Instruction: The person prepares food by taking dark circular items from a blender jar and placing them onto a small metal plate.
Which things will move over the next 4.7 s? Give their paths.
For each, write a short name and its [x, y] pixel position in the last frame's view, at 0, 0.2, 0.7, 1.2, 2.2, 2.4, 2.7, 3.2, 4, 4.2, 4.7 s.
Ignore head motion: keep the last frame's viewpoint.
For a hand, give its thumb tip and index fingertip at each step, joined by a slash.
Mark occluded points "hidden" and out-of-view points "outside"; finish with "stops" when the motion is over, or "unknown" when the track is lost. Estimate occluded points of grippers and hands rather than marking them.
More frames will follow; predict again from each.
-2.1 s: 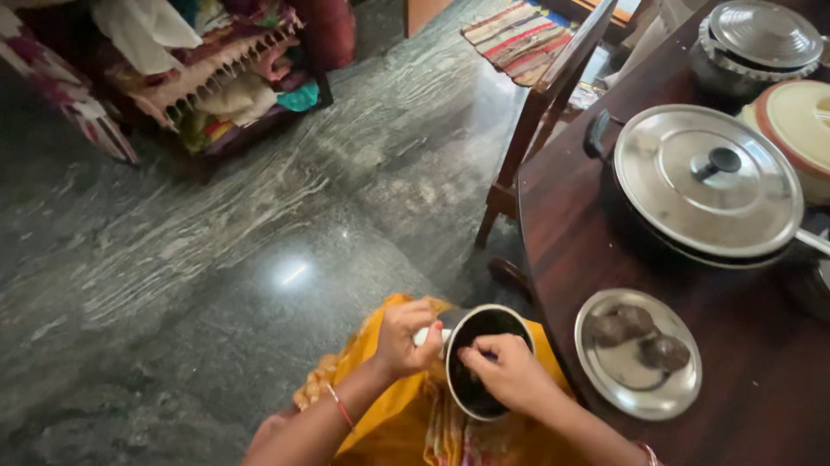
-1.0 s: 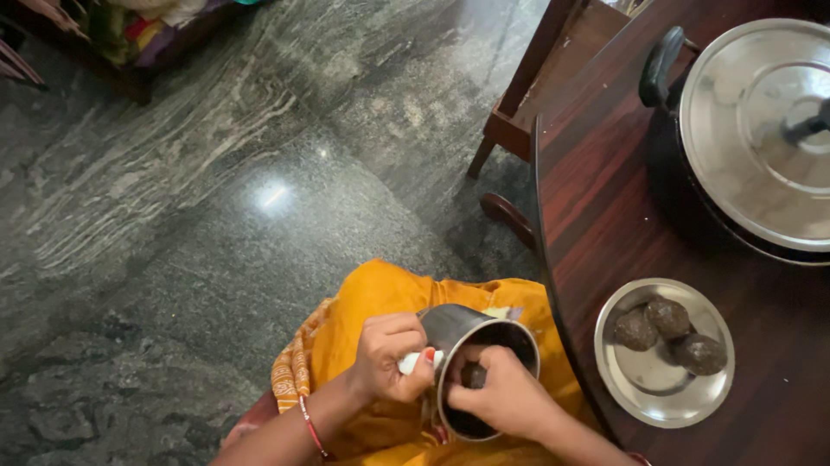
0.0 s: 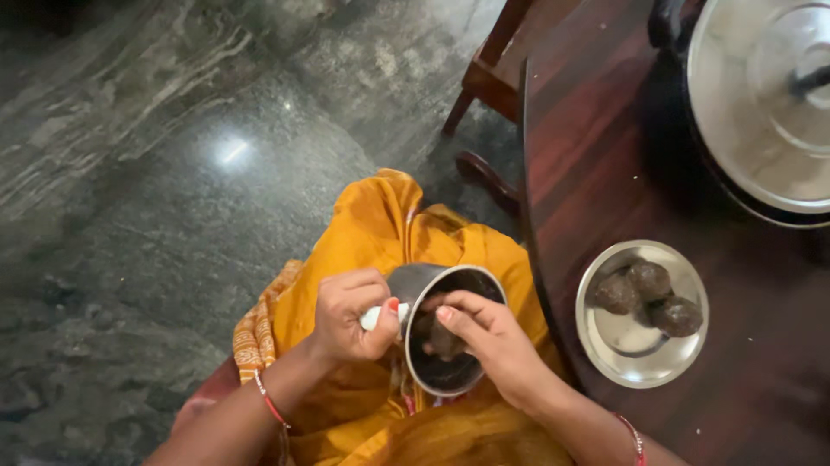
steel blender jar with white handle: [451, 326] [457, 329] [459, 332] [463, 342] [463, 327] [462, 333] [459, 328] [461, 326] stops
dark brown food ball: [445, 339] [471, 331] [480, 326] [479, 334] [445, 325] [482, 330] [496, 326] [461, 316] [473, 311] [477, 309] [485, 306]
left hand: [395, 303]/[383, 310] [399, 305]/[388, 315] [401, 313]/[389, 320] [406, 323]/[394, 332] [406, 305]/[388, 322] [407, 305]/[389, 317] [400, 299]/[387, 314] [403, 290]/[396, 302] [411, 284]/[395, 297] stops
right hand: [446, 313]/[430, 315] [465, 305]/[454, 314] [452, 330]/[459, 321] [449, 337]/[443, 331] [464, 308]/[443, 303] [478, 300]/[465, 301] [484, 268]/[495, 312] [457, 298]/[439, 285] [453, 267]/[475, 312] [449, 278]/[429, 272] [469, 256]/[478, 303]

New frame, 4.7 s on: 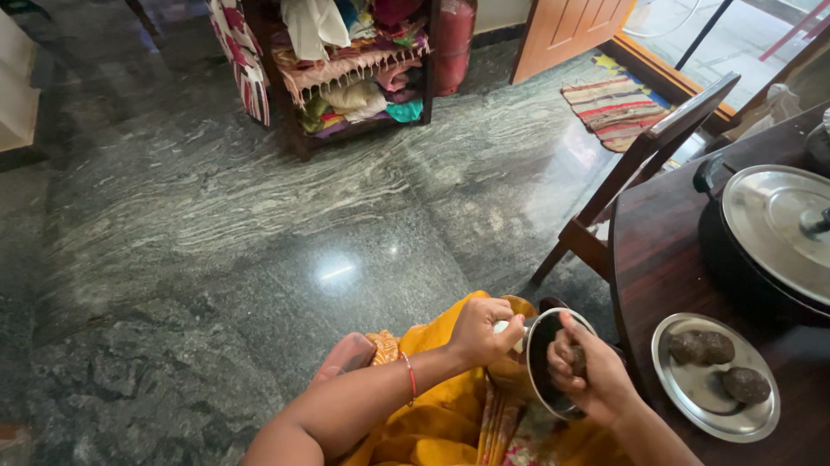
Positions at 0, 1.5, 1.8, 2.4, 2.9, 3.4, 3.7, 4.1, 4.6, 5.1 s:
steel blender jar with white handle: [558, 361] [552, 366] [546, 362] [548, 357] [540, 345] [532, 348] [531, 342] [526, 347] stops
dark brown food ball: [576, 360] [556, 355] [559, 358] [567, 364] [553, 375] [555, 356] [556, 341] [568, 356] [541, 346] [531, 349]
left hand: [522, 320]/[511, 330] [513, 324]/[501, 332] [507, 321]/[497, 329] [508, 320]/[494, 329] [501, 320]/[485, 331] [487, 321]/[478, 329] [489, 316]/[475, 327] [485, 322]/[473, 329] stops
right hand: [569, 318]/[571, 355] [553, 336]/[544, 338] [550, 334]/[562, 373] [556, 323]/[559, 358] [552, 349]/[535, 352] [562, 314]/[574, 349] [557, 319]/[538, 321] [560, 322]/[557, 351] [538, 330]/[528, 332] [538, 334]/[519, 343]

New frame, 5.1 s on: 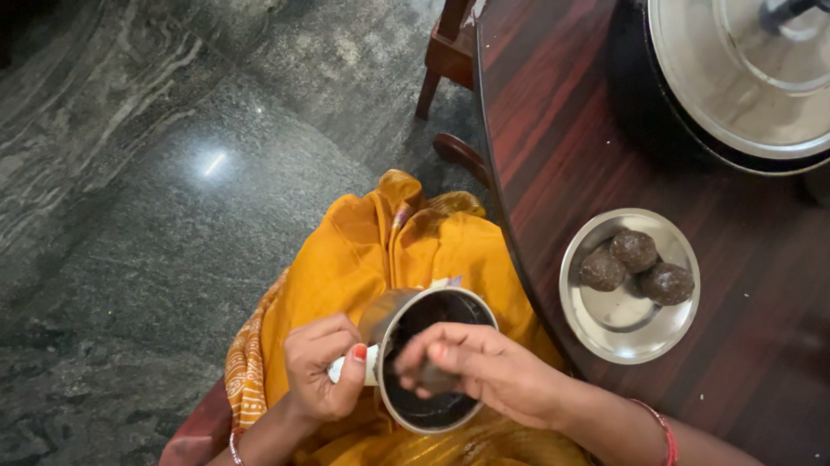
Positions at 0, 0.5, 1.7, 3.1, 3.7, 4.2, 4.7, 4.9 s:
dark brown food ball: [438, 374] [490, 384] [464, 357] [462, 362] [444, 362] [451, 351] [452, 356] [455, 356]
right hand: [441, 348]/[421, 367] [481, 327]/[479, 393] [472, 322]/[440, 337] [483, 365]/[438, 344] [462, 381]/[435, 339] [464, 376]/[430, 325] stops

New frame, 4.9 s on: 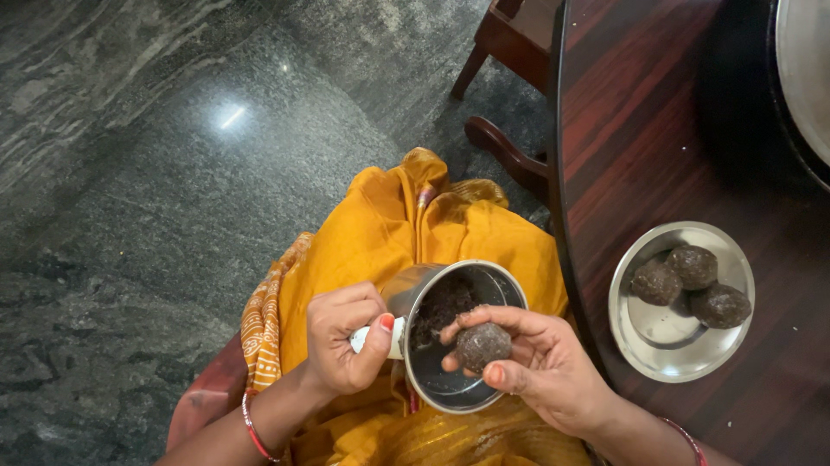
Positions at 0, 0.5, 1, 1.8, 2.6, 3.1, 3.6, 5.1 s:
dark brown food ball: [484, 347] [483, 354] [479, 355] [467, 350] [498, 371] [460, 354] [523, 367] [515, 382]
right hand: [493, 363]/[462, 315] [517, 373]/[472, 329] [494, 353]/[466, 321] [482, 324]/[464, 323] [519, 362]/[468, 342] [493, 307]/[472, 356] [537, 296]/[502, 368] [503, 343]/[509, 373]

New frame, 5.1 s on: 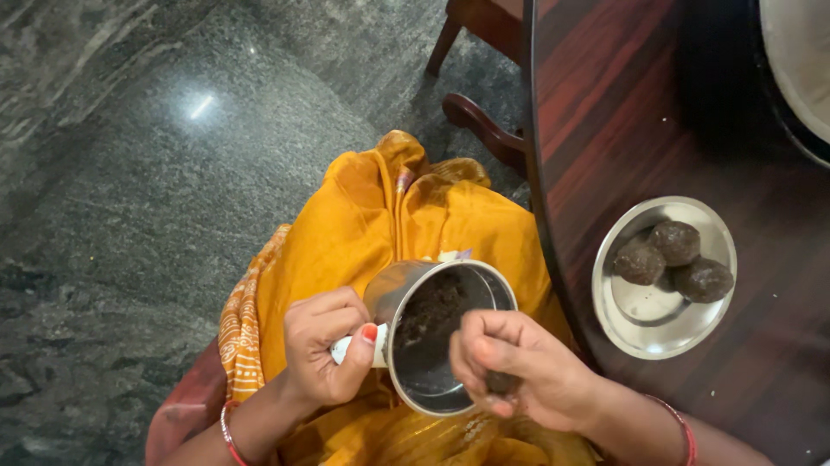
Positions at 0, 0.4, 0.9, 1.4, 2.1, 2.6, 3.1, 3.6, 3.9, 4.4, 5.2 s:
steel blender jar with white handle: [447, 335] [448, 338] [447, 339] [431, 325] [395, 282] [393, 300] [388, 304] [400, 306] [399, 308] [399, 308] [400, 300]
dark brown food ball: [501, 379] [484, 355] [470, 362] [564, 362] [653, 323] stops
left hand: [372, 329]/[359, 341] [374, 332]/[360, 343] [375, 331]/[358, 343] [351, 310]/[342, 325] [306, 284]/[302, 296] [336, 285]/[326, 291] [351, 282]/[330, 283] [362, 280]/[342, 282] [360, 283]/[340, 281] [355, 284]/[336, 285] [352, 278]/[343, 278]
right hand: [489, 337]/[496, 368] [503, 332]/[471, 328] [476, 342]/[457, 335] [524, 384]/[542, 363] [663, 326]/[684, 313] [370, 322]/[352, 308] [404, 305]/[404, 297] [423, 300]/[401, 278] [422, 299]/[404, 284] [415, 321]/[402, 279] [411, 320]/[398, 272]

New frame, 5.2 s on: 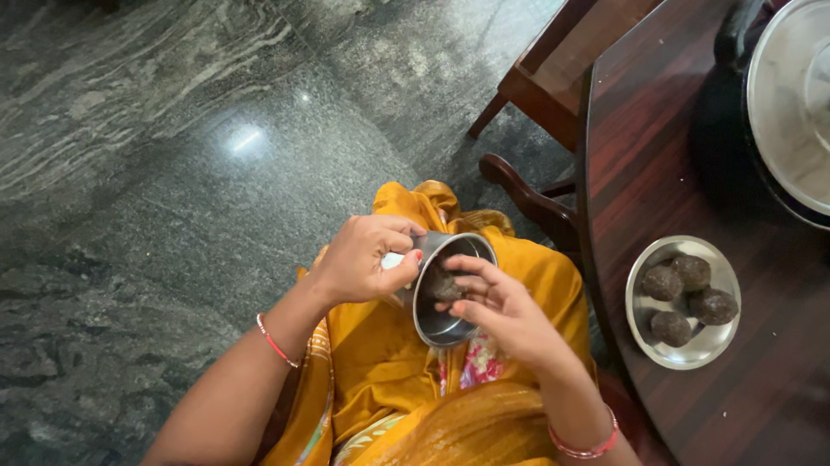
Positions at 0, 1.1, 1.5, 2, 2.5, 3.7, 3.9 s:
steel blender jar with white handle: [451, 286] [500, 370] [489, 369] [481, 350] [481, 318] [466, 312] [466, 313]
left hand: [414, 262]/[403, 263] [414, 324]/[396, 343] [392, 351]/[367, 356] [393, 343]/[375, 341] [416, 300]/[398, 312] [447, 303]/[419, 302] [447, 303]/[418, 305]
right hand: [456, 307]/[446, 268] [530, 378]/[511, 346] [477, 360]/[466, 339] [466, 345]/[458, 332] [465, 344]/[457, 334] [432, 323]/[425, 303] [433, 322]/[425, 301]

